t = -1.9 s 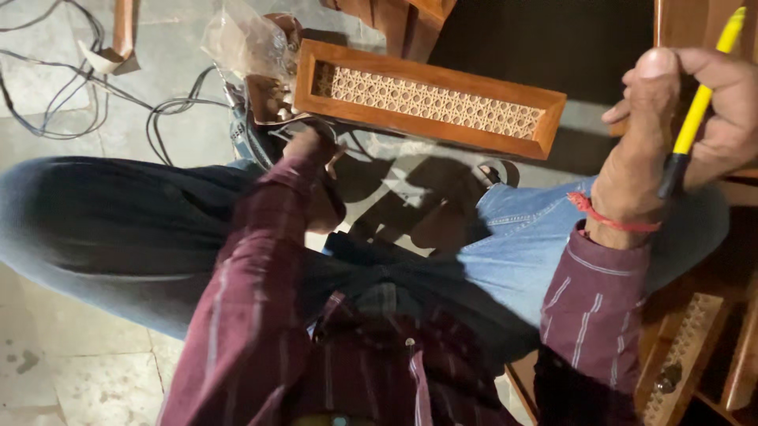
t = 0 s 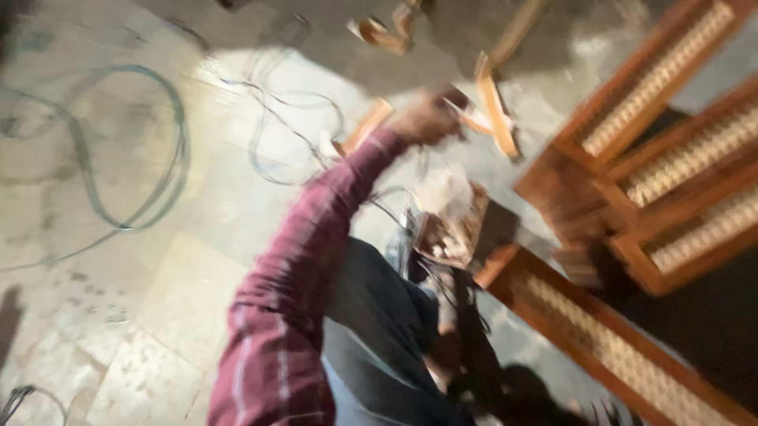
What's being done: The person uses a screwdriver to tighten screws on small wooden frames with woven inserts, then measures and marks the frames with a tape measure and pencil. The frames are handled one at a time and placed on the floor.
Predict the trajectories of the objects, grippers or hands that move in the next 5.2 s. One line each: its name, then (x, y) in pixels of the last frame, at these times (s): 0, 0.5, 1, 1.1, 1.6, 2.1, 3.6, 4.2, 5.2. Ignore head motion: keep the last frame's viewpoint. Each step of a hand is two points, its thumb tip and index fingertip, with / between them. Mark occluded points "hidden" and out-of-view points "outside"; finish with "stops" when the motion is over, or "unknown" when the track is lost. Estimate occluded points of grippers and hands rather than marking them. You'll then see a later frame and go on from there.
yellow pen with dark cap: hidden hidden outside outside outside outside outside outside (663, 406)
tape measure: hidden hidden (651, 411) (672, 422) (550, 318) (564, 325) (575, 334) (564, 329) (558, 325)
left hand: (462, 121)/(469, 100) outside/(683, 393) (528, 372)/(544, 303) (504, 328)/(523, 297) (476, 265)/(473, 252) (494, 266)/(494, 256) (497, 278)/(491, 265) (493, 277)/(491, 261) (503, 279)/(499, 271)

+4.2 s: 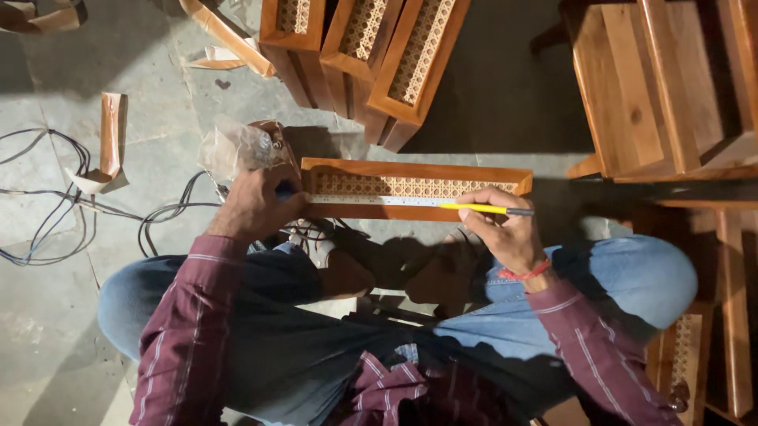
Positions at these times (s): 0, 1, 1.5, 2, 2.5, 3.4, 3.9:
yellow pen with dark cap: (486, 208) (469, 203) (470, 199) (476, 196) (476, 194) (492, 186) (484, 188)
right hand: (464, 212)/(460, 203) (448, 208)/(444, 201) (450, 204)/(448, 198) (457, 200)/(455, 196) (457, 199)/(456, 196) (477, 193)/(473, 192) (468, 194)/(465, 194)

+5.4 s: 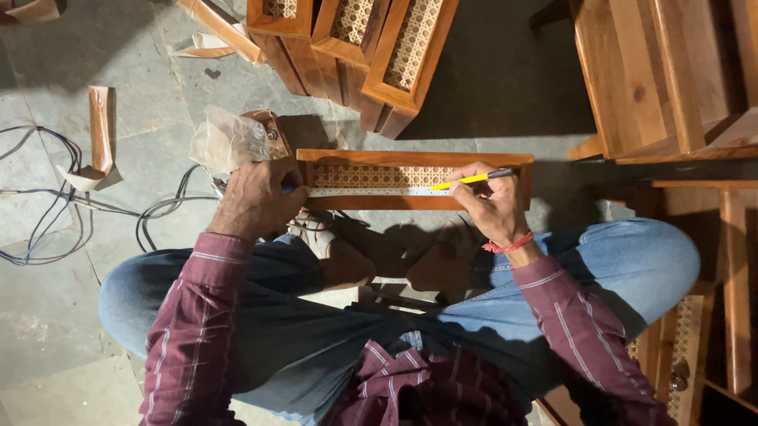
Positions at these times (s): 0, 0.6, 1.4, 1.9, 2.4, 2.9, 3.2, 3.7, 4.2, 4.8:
yellow pen with dark cap: (471, 180) (456, 181) (458, 179) (458, 178) (457, 179) (458, 177) (457, 178) (505, 167) (593, 163) (472, 278)
tape measure: (374, 192) (370, 192) (366, 191) (367, 192) (367, 192) (367, 192) (368, 192) (376, 187) (300, 107) (308, 237)
left hand: (301, 190)/(295, 181) (303, 189)/(296, 184) (303, 187)/(296, 186) (303, 188)/(296, 185) (304, 188)/(296, 184) (304, 186)/(298, 182) (302, 188)/(294, 184) (289, 179)/(285, 173) (300, 188)/(309, 192) (428, 270)/(423, 263)
right hand: (455, 188)/(451, 183) (441, 188)/(436, 182) (442, 187)/(437, 182) (443, 185)/(437, 179) (441, 186)/(436, 180) (441, 184)/(436, 178) (441, 185)/(435, 180) (493, 169)/(488, 163) (589, 172)/(578, 155) (444, 283)/(443, 264)

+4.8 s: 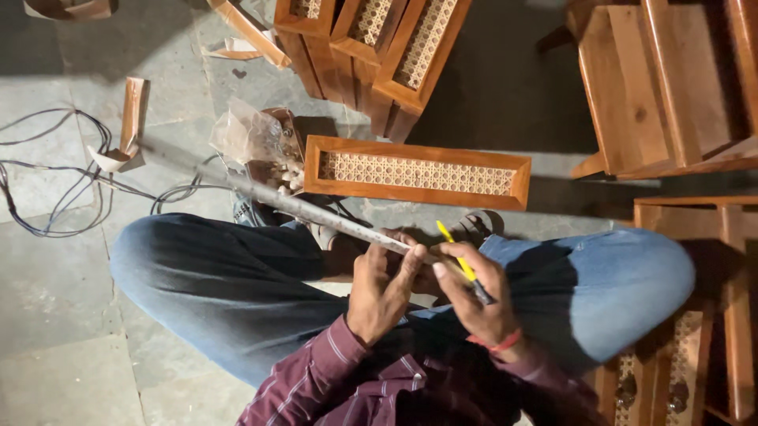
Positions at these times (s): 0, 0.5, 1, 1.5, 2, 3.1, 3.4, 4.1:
yellow pen with dark cap: (464, 265) (658, 177) (623, 170) (603, 173) (582, 179) stops
tape measure: (310, 212) (480, 170) (475, 170) (453, 169) (450, 185) (447, 175) stops
left hand: (421, 250)/(417, 246) (340, 185)/(351, 180) (277, 145)/(284, 133) (306, 152)/(316, 139) (320, 164)/(323, 145) (323, 167)/(325, 153) stops
right hand: (436, 268)/(436, 250) (625, 179)/(621, 175) (595, 176)/(592, 180) (579, 179)/(577, 182) (556, 191)/(561, 189) stops

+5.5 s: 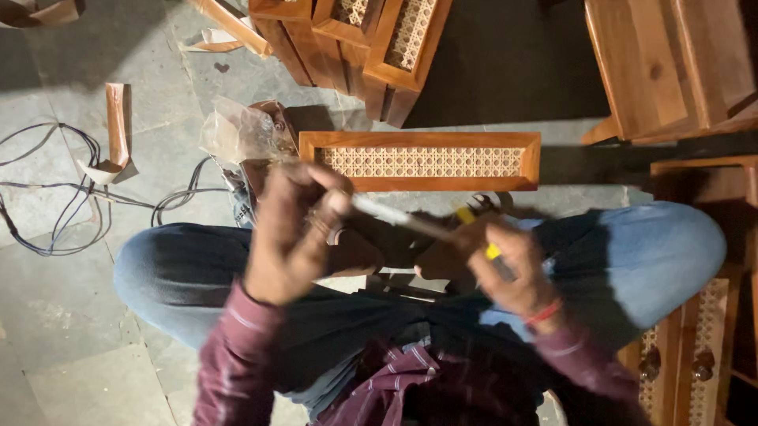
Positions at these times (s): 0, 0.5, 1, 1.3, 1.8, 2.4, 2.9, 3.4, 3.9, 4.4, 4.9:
yellow pen with dark cap: (487, 245) (446, 251) (443, 239) (431, 235) (475, 264) (479, 259) (471, 256) (457, 264) (497, 225) (556, 169) (558, 170)
tape measure: (403, 220) (475, 224) (420, 228) (410, 192) (424, 163) (420, 164) (418, 165) (422, 168) (414, 166) (419, 166) (400, 167)
left hand: (344, 201)/(334, 190) (444, 319)/(434, 237) (334, 254)/(340, 230) (313, 209)/(326, 196) (339, 174)/(347, 164) (340, 177)/(347, 167) (332, 165)/(351, 152) (335, 178)/(351, 162) (339, 168)/(355, 159) (339, 171)/(350, 163) (290, 165)/(294, 161)
right hand: (471, 248)/(462, 245) (434, 256)/(427, 250) (430, 233)/(423, 230) (417, 230)/(405, 230) (451, 263)/(443, 265) (465, 249)/(454, 242) (457, 245)/(451, 237) (440, 255)/(434, 245) (479, 220)/(477, 206) (521, 162)/(545, 151) (523, 161)/(547, 150)

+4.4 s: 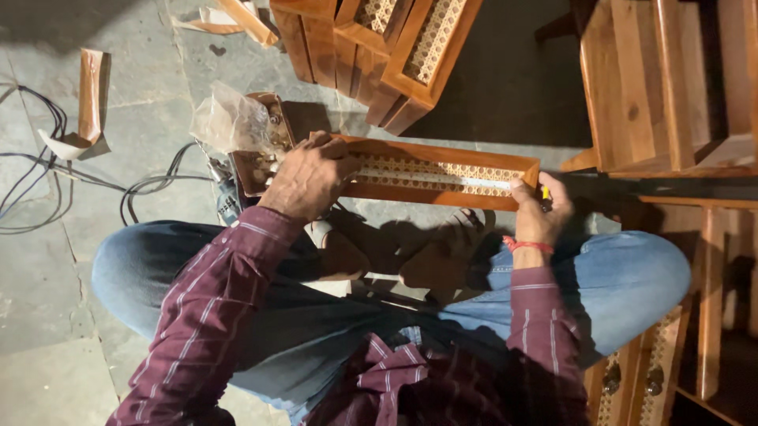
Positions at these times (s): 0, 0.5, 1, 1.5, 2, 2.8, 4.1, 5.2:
yellow pen with dark cap: (545, 193) (547, 194) (549, 197) (549, 200) (551, 198) (550, 197) (531, 178) (468, 174)
tape measure: (420, 178) (403, 177) (399, 179) (401, 179) (399, 179) (402, 179) (395, 174) (371, 177)
left hand: (346, 175)/(357, 168) (296, 163)/(300, 160) (288, 170)/(305, 168) (282, 172)/(307, 162) (288, 165)/(312, 157) (287, 168)/(307, 164) stops
right hand: (514, 183)/(536, 175) (516, 182)/(539, 174) (518, 183)/(536, 174) (522, 186)/(542, 180) (524, 184)/(539, 177) (521, 185)/(536, 175) (515, 172)/(502, 167) (450, 178)/(445, 172)

